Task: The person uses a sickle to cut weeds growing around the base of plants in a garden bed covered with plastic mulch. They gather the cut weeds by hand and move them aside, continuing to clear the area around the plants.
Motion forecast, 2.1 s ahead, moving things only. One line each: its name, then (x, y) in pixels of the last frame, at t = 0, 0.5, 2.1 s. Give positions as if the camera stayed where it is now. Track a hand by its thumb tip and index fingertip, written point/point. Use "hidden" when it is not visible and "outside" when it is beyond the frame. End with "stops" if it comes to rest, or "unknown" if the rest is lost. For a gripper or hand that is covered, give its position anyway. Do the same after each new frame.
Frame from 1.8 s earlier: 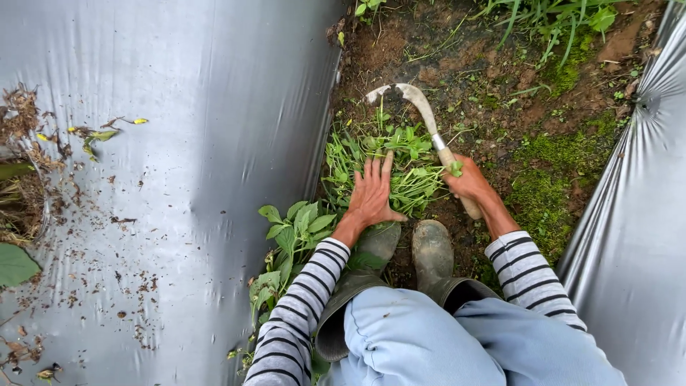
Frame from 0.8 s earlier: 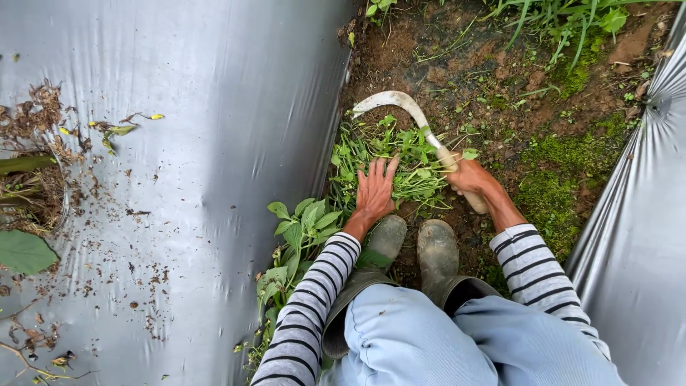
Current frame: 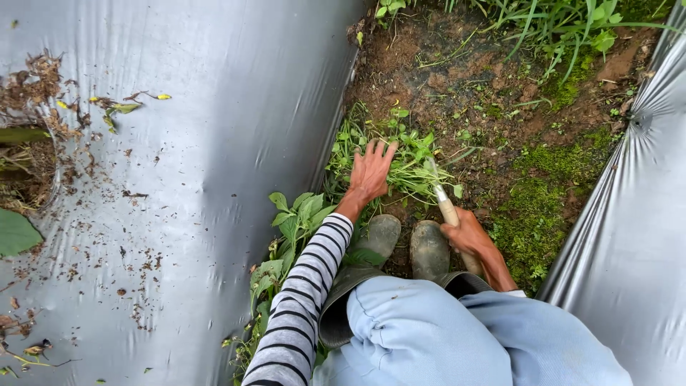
sickle with wooden handle: (438, 190) (445, 164) outside
bunch of small thin-stemmed weeds: (391, 161) (342, 163) outside
left hand: (384, 181)/(393, 142) (334, 196)/(337, 152) outside
right hand: (443, 227)/(445, 217) (477, 210)/(469, 198) outside/(202, 360)

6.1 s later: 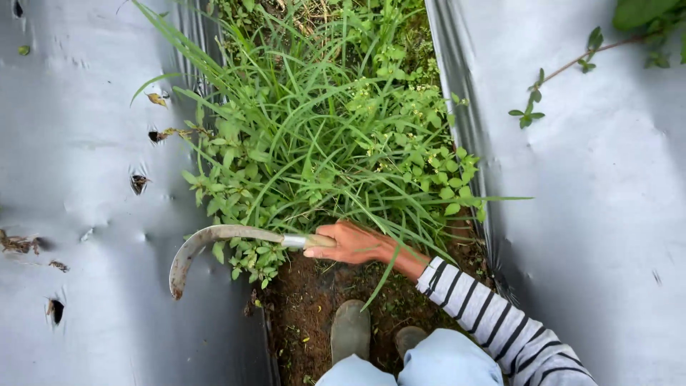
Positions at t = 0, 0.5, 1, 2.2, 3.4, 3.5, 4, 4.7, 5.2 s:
sickle with wooden handle: (281, 238) (357, 264) (596, 349) outside outside outside outside outside outside
right hand: (312, 256)/(321, 251) (383, 297)/(394, 289) outside outside outside outside outside outside outside

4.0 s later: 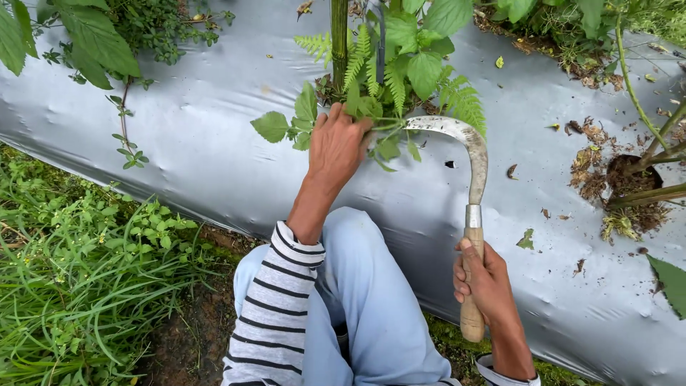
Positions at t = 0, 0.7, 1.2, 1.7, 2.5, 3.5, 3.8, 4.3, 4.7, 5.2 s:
sickle with wooden handle: (474, 206) (463, 162) (435, 165) (431, 160) (452, 168) (478, 194) (463, 180) (441, 162) (439, 160) (433, 162)
bunch of broad-leaved weeds: (341, 127) (367, 128) (361, 119) (362, 138) (369, 135) (385, 162) (380, 163) (374, 162) (372, 162) (363, 172)
left hand: (378, 134)/(367, 131) (391, 129)/(400, 122) (374, 105)/(378, 74) (377, 132)/(380, 131) (375, 115)/(370, 87) (388, 160)/(399, 149) (389, 160)/(399, 144) (388, 156)/(388, 143) (392, 161)/(383, 134) (374, 166)/(364, 139)
right hand: (464, 243)/(455, 252) (447, 192)/(439, 206) (426, 198)/(431, 213) (426, 189)/(422, 203) (441, 199)/(433, 210) (461, 222)/(451, 235) (450, 207)/(439, 217) (439, 183)/(426, 194) (439, 181)/(427, 196) (435, 183)/(426, 199)

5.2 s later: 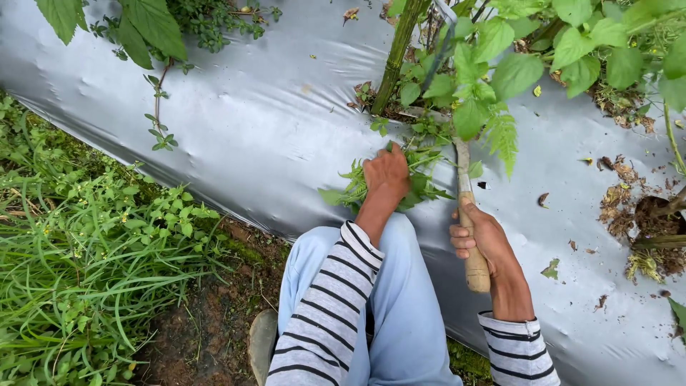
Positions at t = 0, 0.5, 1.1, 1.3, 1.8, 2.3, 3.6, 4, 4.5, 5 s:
sickle with wooden handle: (464, 178) (457, 177) (486, 202) (499, 207) (523, 206) (522, 203) (503, 211) (479, 209) (336, 194) (189, 239)
bunch of broad-leaved weeds: (386, 180) (376, 184) (383, 181) (390, 171) (396, 143) (392, 139) (388, 158) (362, 153) (216, 244) (181, 325)
left hand: (399, 175)/(392, 148) (391, 180)/(383, 150) (389, 189)/(397, 152) (405, 178)/(411, 140) (412, 123)/(390, 107) (398, 127)/(400, 125) (378, 163)/(378, 127) (337, 169)/(348, 154) (215, 277)/(201, 245) (207, 353)/(161, 345)
right hand: (465, 199)/(453, 215) (455, 195)/(446, 212) (477, 228)/(465, 243) (484, 234)/(471, 247) (501, 229)/(487, 238) (498, 229)/(486, 240) (479, 233)/(468, 242) (461, 240)/(457, 259) (348, 239)/(353, 253) (219, 277)/(226, 275)

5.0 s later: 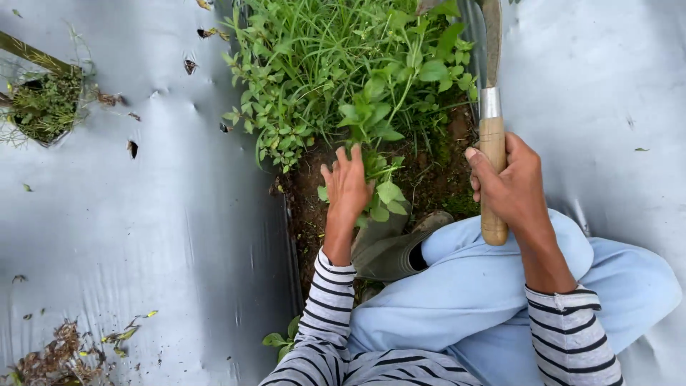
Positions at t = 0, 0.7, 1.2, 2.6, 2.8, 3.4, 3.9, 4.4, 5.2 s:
sickle with wooden handle: (490, 96) outside outside outside outside outside outside outside outside
bunch of broad-leaved weeds: (377, 150) (447, 87) stops
left hand: (371, 186)/(356, 149) (666, 213)/outside outside outside outside outside outside outside outside
right hand: (471, 150)/(476, 154) outside outside outside outside outside outside outside outside

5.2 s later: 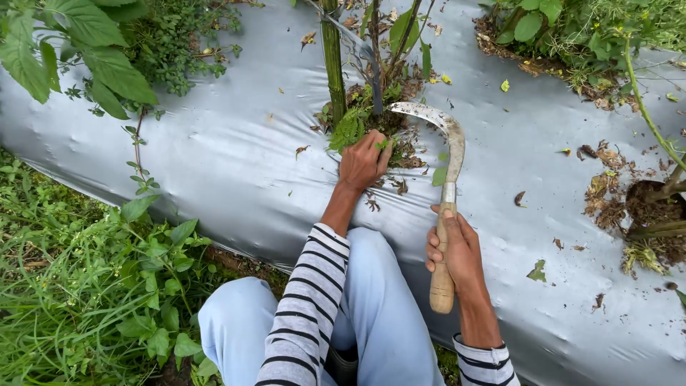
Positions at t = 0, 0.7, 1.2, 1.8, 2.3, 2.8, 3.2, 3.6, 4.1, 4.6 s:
sickle with wooden handle: (450, 184) (429, 135) (420, 146) (417, 153) (451, 131) (467, 64) (490, 93) (503, 187) (479, 225) (512, 226)
green fern frond: (348, 129) (345, 137) (344, 138) (341, 135) (342, 134) (341, 131) (343, 130) (339, 136) stops
tall thick-stemmed weed: (407, 41) (407, 41) (407, 41) (438, 32) (419, 27) (415, 23) (447, 29) (541, 52) (527, 66) (491, 44)
left hand: (392, 143)/(387, 139) (387, 155)/(377, 155) (386, 156)/(376, 155) (376, 151)/(370, 150) (385, 161)/(373, 140) (393, 168)/(372, 144) (391, 165)/(372, 144) (382, 164)/(370, 145) (359, 167)/(361, 157) (364, 169)/(362, 158)
right hand: (446, 212)/(429, 207) (428, 147)/(415, 151) (424, 156)/(406, 169) (417, 171)/(403, 190) (437, 151)/(422, 165) (459, 97)/(459, 113) (477, 129)/(492, 142) (487, 223)/(494, 238) (469, 266)/(478, 275) (487, 255)/(488, 272)

